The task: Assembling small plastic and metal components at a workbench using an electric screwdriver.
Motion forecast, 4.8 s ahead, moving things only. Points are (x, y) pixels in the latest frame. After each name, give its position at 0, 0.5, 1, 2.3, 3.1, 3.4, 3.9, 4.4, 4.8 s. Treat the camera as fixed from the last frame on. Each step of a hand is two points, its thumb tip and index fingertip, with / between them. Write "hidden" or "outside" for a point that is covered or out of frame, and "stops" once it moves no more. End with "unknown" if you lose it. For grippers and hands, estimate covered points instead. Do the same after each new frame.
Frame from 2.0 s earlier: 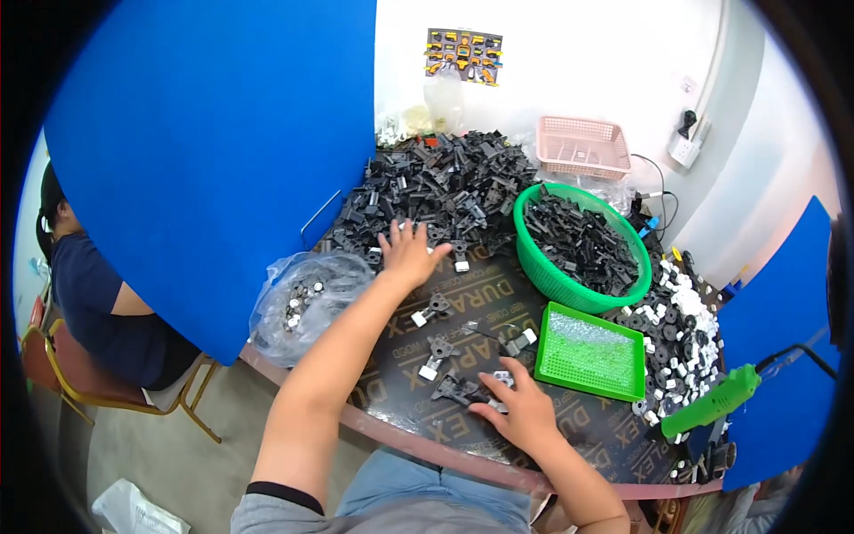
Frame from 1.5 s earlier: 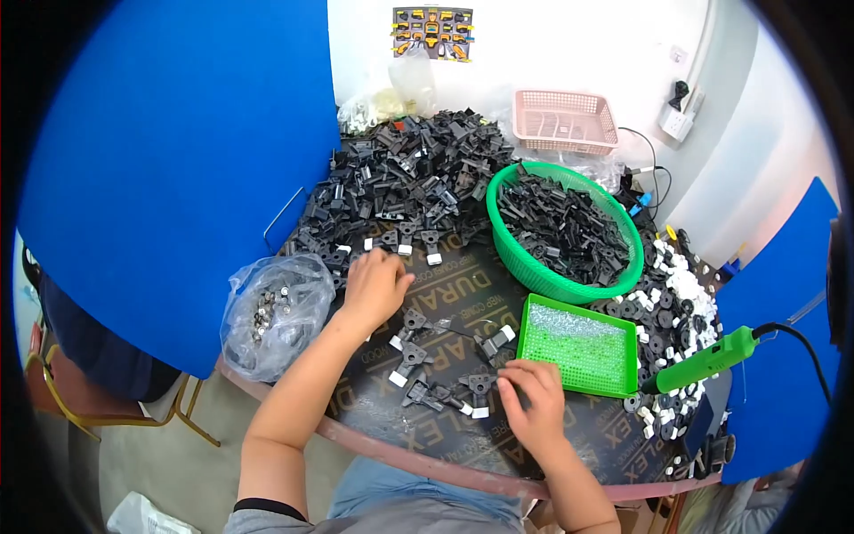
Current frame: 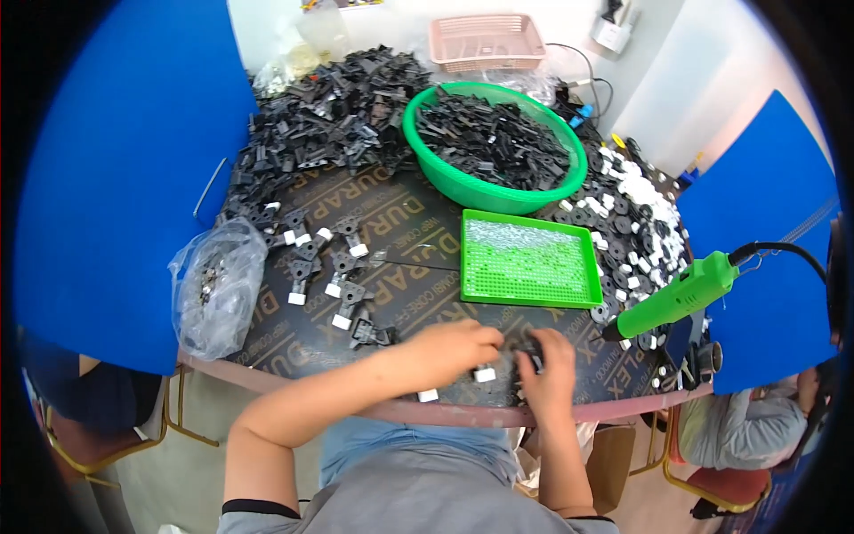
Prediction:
black plastic bracket with white tip: (368, 334) (368, 334) (368, 334) (368, 334) (368, 334) (368, 334) (368, 334) (368, 334) (398, 373)
black plastic bracket with white tip: (348, 303) (348, 303) (348, 303) (453, 329) (466, 340) (470, 337) (493, 332) (502, 357) (502, 357)
black plastic bracket with white tip: (427, 388) (427, 388) (427, 388) (427, 388) (427, 388) (427, 388) (427, 388) (524, 360) (532, 370)
black plastic bracket with white tip: (484, 363) (560, 353) stops
black plastic bracket with white tip: (532, 358) (561, 349) (561, 365) (540, 382) (529, 388) (583, 385) (590, 374) stops
left hand: (465, 363)/(493, 359) (315, 232)/(296, 206) (307, 222)/(288, 202) (452, 347)/(456, 312) (510, 420)/(530, 403) (463, 364)/(470, 328) (484, 349)/(484, 311) (511, 399)/(527, 356) (372, 368)/(356, 347)
right hand: (521, 357)/(533, 333) (560, 345)/(576, 329) (558, 357)/(563, 347) (523, 372)/(532, 355) (516, 422)/(545, 374) (584, 389)/(592, 365) (533, 390)/(545, 372) (537, 380)/(536, 364) (445, 397)/(448, 362)

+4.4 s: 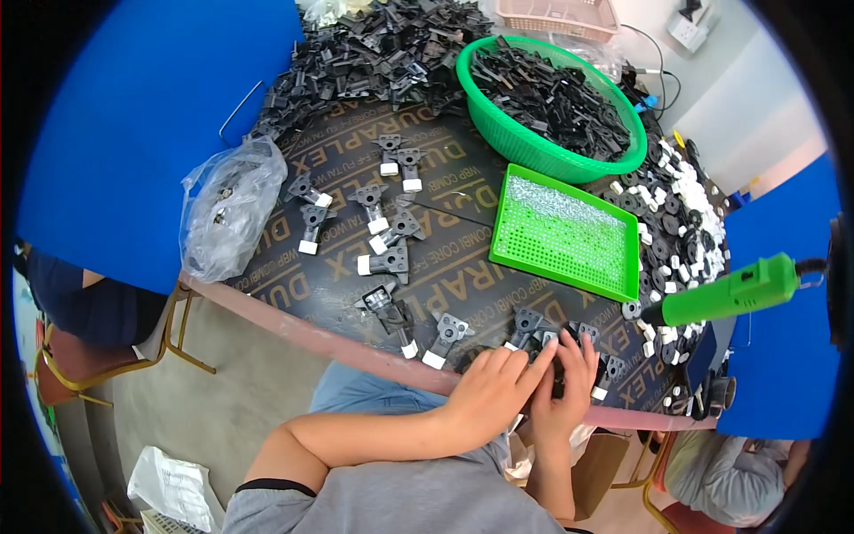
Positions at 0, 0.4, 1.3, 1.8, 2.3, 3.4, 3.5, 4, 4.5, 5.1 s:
black plastic bracket with white tip: (308, 191) (308, 191) (303, 189) (323, 234) stops
black plastic bracket with white tip: (311, 227) (311, 227) (314, 248) (315, 261) (323, 270) (340, 295) stops
black plastic bracket with white tip: (396, 231) (396, 231) (396, 231) (398, 233) (417, 251) stops
black plastic bracket with white tip: (410, 168) (410, 168) (410, 168) (410, 168) (416, 168) (461, 265) stops
black plastic bracket with white tip: (387, 263) (387, 263) (387, 263) (410, 276) (421, 312) (422, 309) (422, 309) (414, 298) stops
black plastic bracket with white tip: (398, 326) (402, 326) (406, 328) (406, 328) (406, 328) (406, 328) (406, 328) (446, 365) (439, 327) (457, 321)
black plastic bracket with white tip: (446, 339) (443, 337) (452, 331) (472, 335) stops
black plastic bracket with white tip: (523, 328) (523, 328) (523, 328) (523, 328) (523, 328) (523, 328) (523, 328) (523, 328) (523, 328) (552, 354)
left hand: (520, 381)/(548, 338) (377, 315)/(365, 289) (330, 232)/(333, 200) (398, 302)/(393, 273) (329, 291)/(314, 255) (393, 346)/(415, 304) (404, 361)/(428, 313) (433, 378)/(439, 359) (426, 344)/(418, 334) (487, 375)/(489, 311)
right hand: (552, 366)/(555, 348) (450, 363)/(461, 325) (452, 353)/(457, 319) (419, 238)/(412, 211) (427, 176)/(432, 149) (499, 342)/(511, 303) (493, 349)/(504, 307) (461, 379)/(464, 364) (545, 356)/(571, 330) (532, 379)/(557, 367)

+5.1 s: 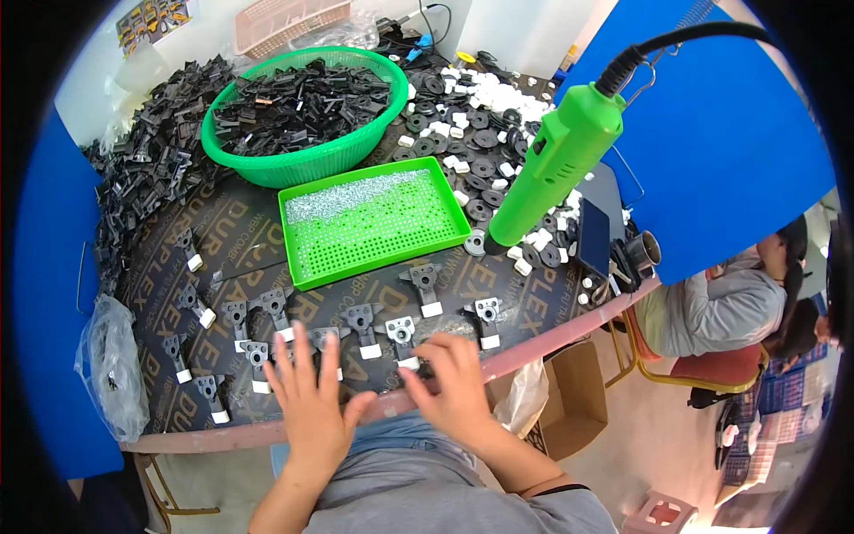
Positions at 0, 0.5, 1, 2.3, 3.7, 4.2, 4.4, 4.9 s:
black plastic bracket with white tip: (402, 340) (364, 330) stops
black plastic bracket with white tip: (487, 320) (469, 328) stops
left hand: (366, 391)/(324, 338) (393, 403)/(364, 345) (101, 387)/(92, 371) (79, 373)/(84, 373) (216, 505)/(209, 502) (261, 360)/(260, 348) (264, 363)/(264, 350) (283, 371)/(282, 359)
right hand: (410, 369)/(423, 346) (468, 334)/(476, 315) (470, 348)/(480, 344) (492, 348)/(490, 340) (481, 348)/(479, 344) (488, 346)/(488, 339) stops

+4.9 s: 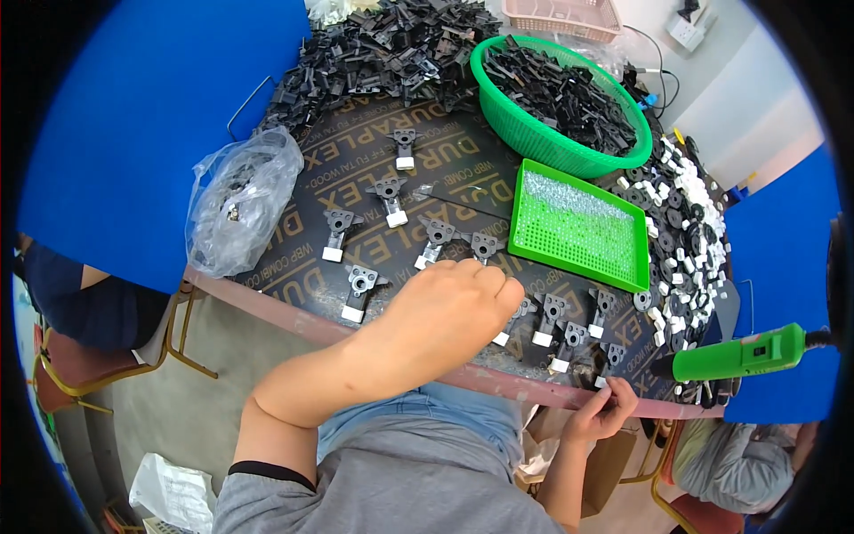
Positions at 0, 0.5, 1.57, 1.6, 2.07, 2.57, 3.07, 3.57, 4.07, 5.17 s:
handful of small metal bushings: hidden hidden hidden hidden (472, 339) (467, 339) (489, 359) (515, 373) (525, 374) (570, 381)
small metal bushing: hidden hidden hidden hidden hidden hidden hidden hidden (540, 366) (616, 361)
left hand: (486, 313)/(496, 302) (510, 382)/(513, 372) (463, 328)/(473, 329) (463, 330)/(477, 331) (462, 334)/(483, 337) (464, 333)/(480, 338) (479, 356)/(491, 356) (502, 367)/(515, 366) (514, 363)/(532, 364) (562, 377)/(569, 374)
right hand: (608, 388)/(613, 381) (394, 443)/(385, 421) (495, 362)/(490, 345) (492, 364)/(487, 347) (556, 357)/(563, 350) outside (505, 389)/(509, 366) (523, 381)/(533, 367) (532, 387)/(539, 371) (615, 372)/(618, 370)

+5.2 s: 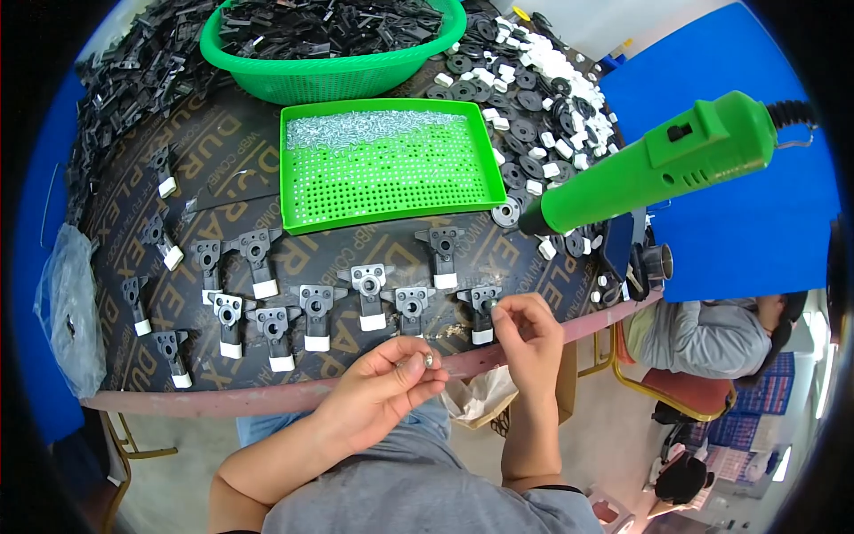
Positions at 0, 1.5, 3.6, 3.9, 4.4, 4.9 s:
handful of small metal bushings: (428, 360) (357, 375) (363, 387) (362, 384) (355, 375) (348, 365)
small metal bushing: hidden hidden (379, 353) (378, 361) (452, 243) (439, 248)
left hand: (414, 362)/(426, 352) (375, 364)/(394, 349) (321, 332)/(398, 324) (344, 339)/(397, 326) (373, 366)/(390, 360) (359, 368)/(365, 357)
right hand: (498, 313)/(502, 310) (418, 314)/(420, 309) (389, 366)/(392, 350) (390, 365)/(395, 358) (464, 248)/(463, 238) (385, 372)/(391, 352)

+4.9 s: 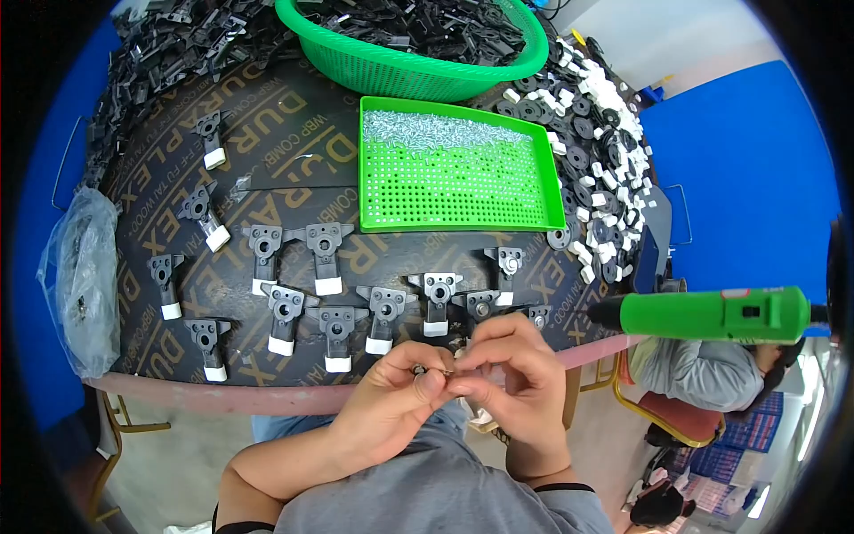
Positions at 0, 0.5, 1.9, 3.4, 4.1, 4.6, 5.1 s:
handful of small metal bushings: (419, 371) hidden (401, 393) (381, 398) hidden hidden hidden
small metal bushing: (450, 375) (441, 294) stops
left hand: (430, 375)/(437, 365) (415, 373)/(443, 358) (385, 390)/(410, 381) (370, 400)/(395, 380) (318, 389)/(361, 357) (230, 340)/(318, 307) (71, 290)/(69, 274)
right hand: (454, 379)/(464, 362) (453, 294)/(457, 289) (402, 406)/(399, 382) (399, 358)/(397, 322) (341, 237)/(337, 224) (328, 389)/(307, 375) (362, 330)/(358, 320)

